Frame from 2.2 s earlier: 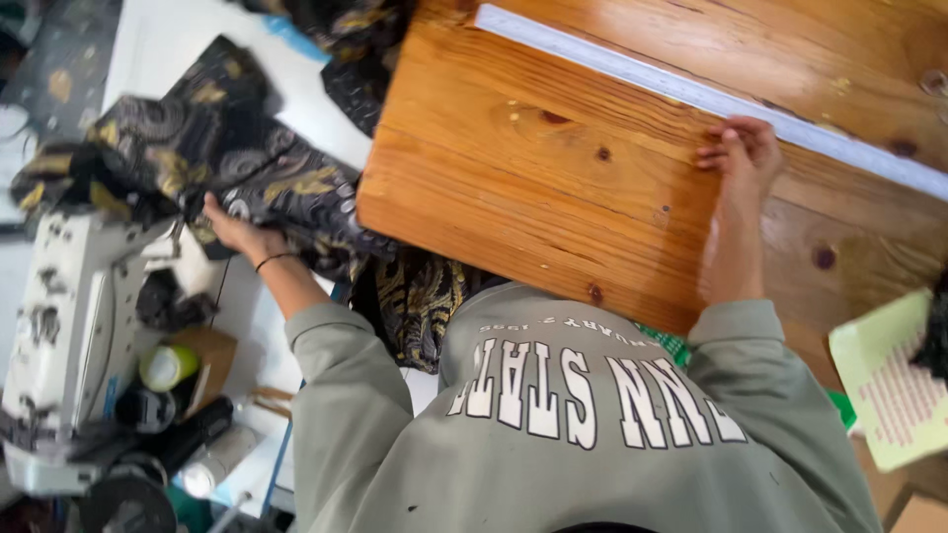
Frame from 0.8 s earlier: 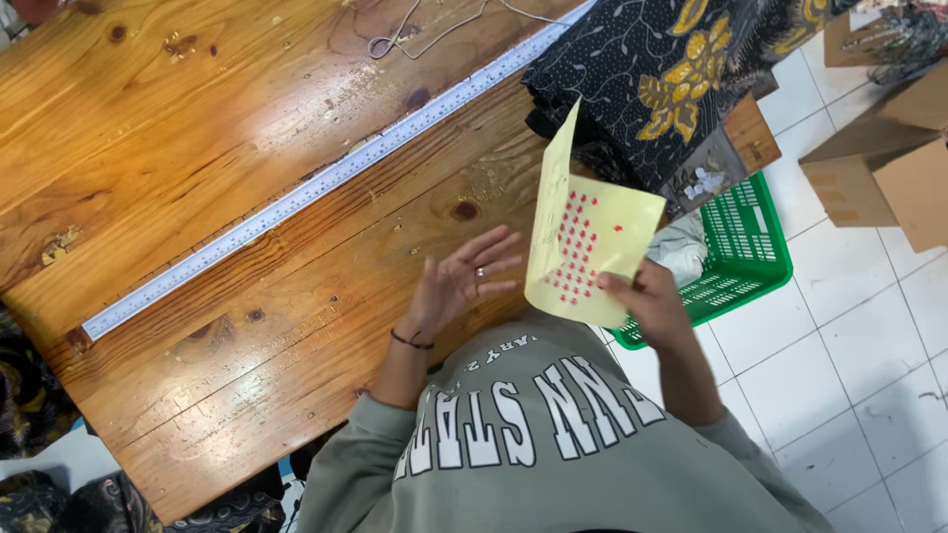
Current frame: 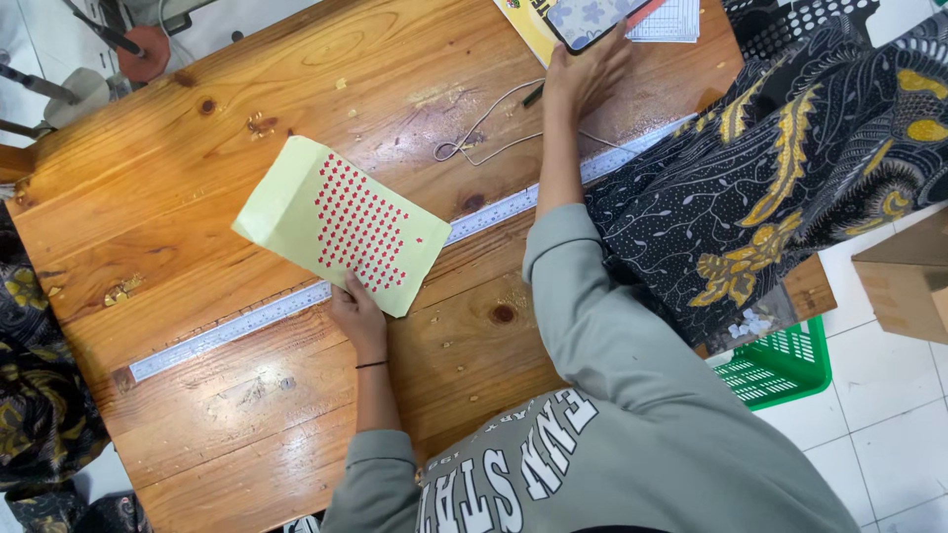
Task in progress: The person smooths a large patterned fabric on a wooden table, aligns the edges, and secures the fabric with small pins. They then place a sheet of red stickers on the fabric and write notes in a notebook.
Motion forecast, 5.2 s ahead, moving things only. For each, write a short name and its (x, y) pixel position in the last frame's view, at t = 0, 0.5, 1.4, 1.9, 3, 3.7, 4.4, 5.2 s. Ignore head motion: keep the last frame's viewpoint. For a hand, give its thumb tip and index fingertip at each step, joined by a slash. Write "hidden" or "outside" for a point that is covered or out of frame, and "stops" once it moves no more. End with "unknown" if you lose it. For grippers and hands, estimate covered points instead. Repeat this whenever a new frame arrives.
yellow sheet of red stickers: (345, 225) (357, 216) (240, 373) (261, 391) (224, 403) (231, 396) (235, 404) (244, 396)
monster truck notebook: (570, 21) (569, 32) (384, 349) (379, 335) (364, 336) (362, 330) (358, 329) (350, 327)
dark green pencil: (535, 95) (542, 86) (398, 244) (322, 329) stops
left hand: (350, 270)/(359, 268) (353, 263)/(360, 262) (264, 408)/(269, 393) (279, 429)/(291, 424) (252, 440)/(261, 426) (258, 434)/(266, 418) (259, 442)/(268, 428) (266, 436)/(272, 420)
right hand: (562, 50)/(628, 20) (577, 51)/(650, 23) (464, 337)/(444, 302) (411, 359)/(403, 327) (428, 269)/(429, 282) (387, 399)/(361, 337) (434, 367)/(382, 335) (409, 375)/(401, 368)

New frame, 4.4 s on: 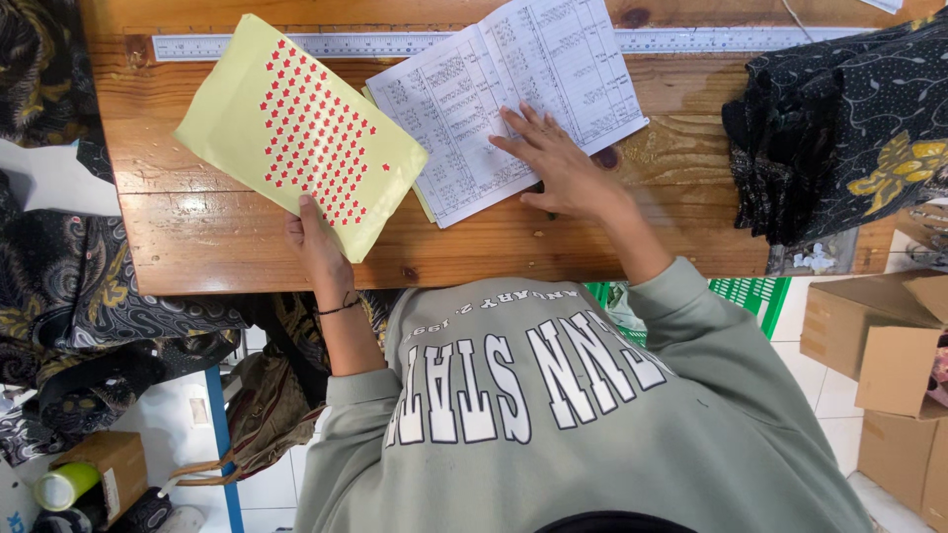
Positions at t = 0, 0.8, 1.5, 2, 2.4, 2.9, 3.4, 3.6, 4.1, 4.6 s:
yellow sheet of red stickers: (302, 136) (314, 134) (321, 140) (316, 171) (304, 164) (310, 159) (357, 147) (383, 158) (360, 167) (281, 142)
monster truck notebook: (504, 107) (500, 98) (530, 69) (548, 69) (548, 69) (548, 69) (548, 69) (548, 69) (508, 81) (499, 91)
white printed SPK form: (884, 4) (884, 4) (884, 4) outside outside outside (680, 16) (552, 27) (365, 240) (297, 226)
left hand: (302, 196)/(314, 188) (311, 194)/(320, 182) (311, 196)/(318, 186) (315, 221)/(308, 212) (314, 214)/(301, 211) (317, 214)/(299, 211) (343, 201)/(279, 183) (364, 203)/(360, 180) (319, 223)/(333, 228) (246, 217)/(271, 186)
right hand: (523, 199)/(491, 139) (498, 195)/(496, 183) (494, 61)/(523, 28) outside unknown

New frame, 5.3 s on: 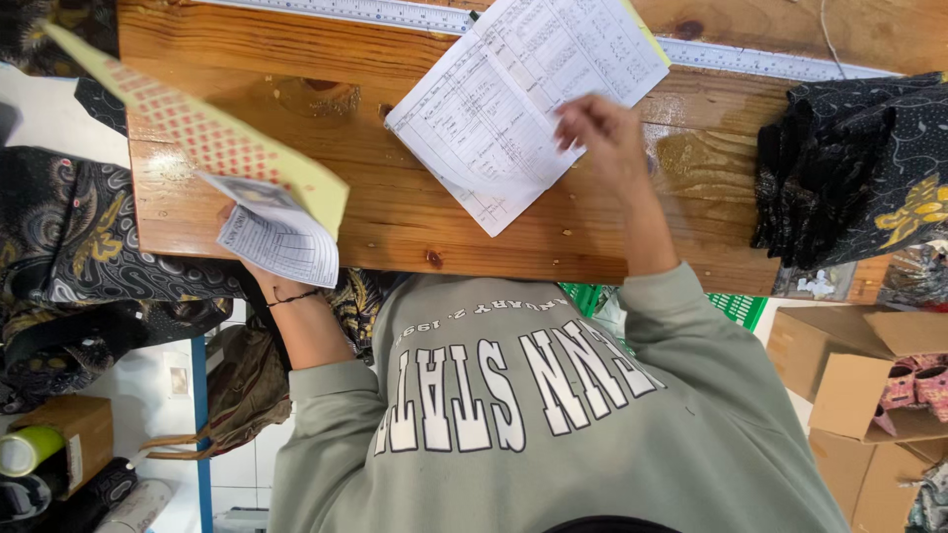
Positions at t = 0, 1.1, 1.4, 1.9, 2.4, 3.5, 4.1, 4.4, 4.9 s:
yellow sheet of red stickers: (215, 136) (259, 160) (299, 157) (334, 173) (359, 177) (379, 173) (381, 172) (375, 172) (369, 173)
monster truck notebook: (526, 98) (483, 115) stops
dark green pencil: hidden (495, 64) (496, 68) (533, 123) (523, 158) (510, 178) (512, 178) (511, 179) (544, 144)
white printed SPK form: (275, 231) (310, 237) (322, 240) (331, 229) (336, 215) (350, 211) stops
left hand: (223, 198)/(247, 176) (306, 178)/(319, 177) (325, 166)/(339, 165) (318, 161)/(328, 162) (330, 149)/(331, 151) (344, 149)/(353, 152) (344, 152)/(356, 154) (342, 151)/(351, 160) (333, 150)/(345, 159)
right hand: (561, 123)/(557, 109) (528, 102)/(545, 91) (504, 99)/(508, 101) (477, 123)/(484, 125) (464, 153)/(466, 148) (458, 173)/(464, 171) (459, 172)/(463, 171) (460, 174)/(465, 172) (488, 144)/(488, 140)

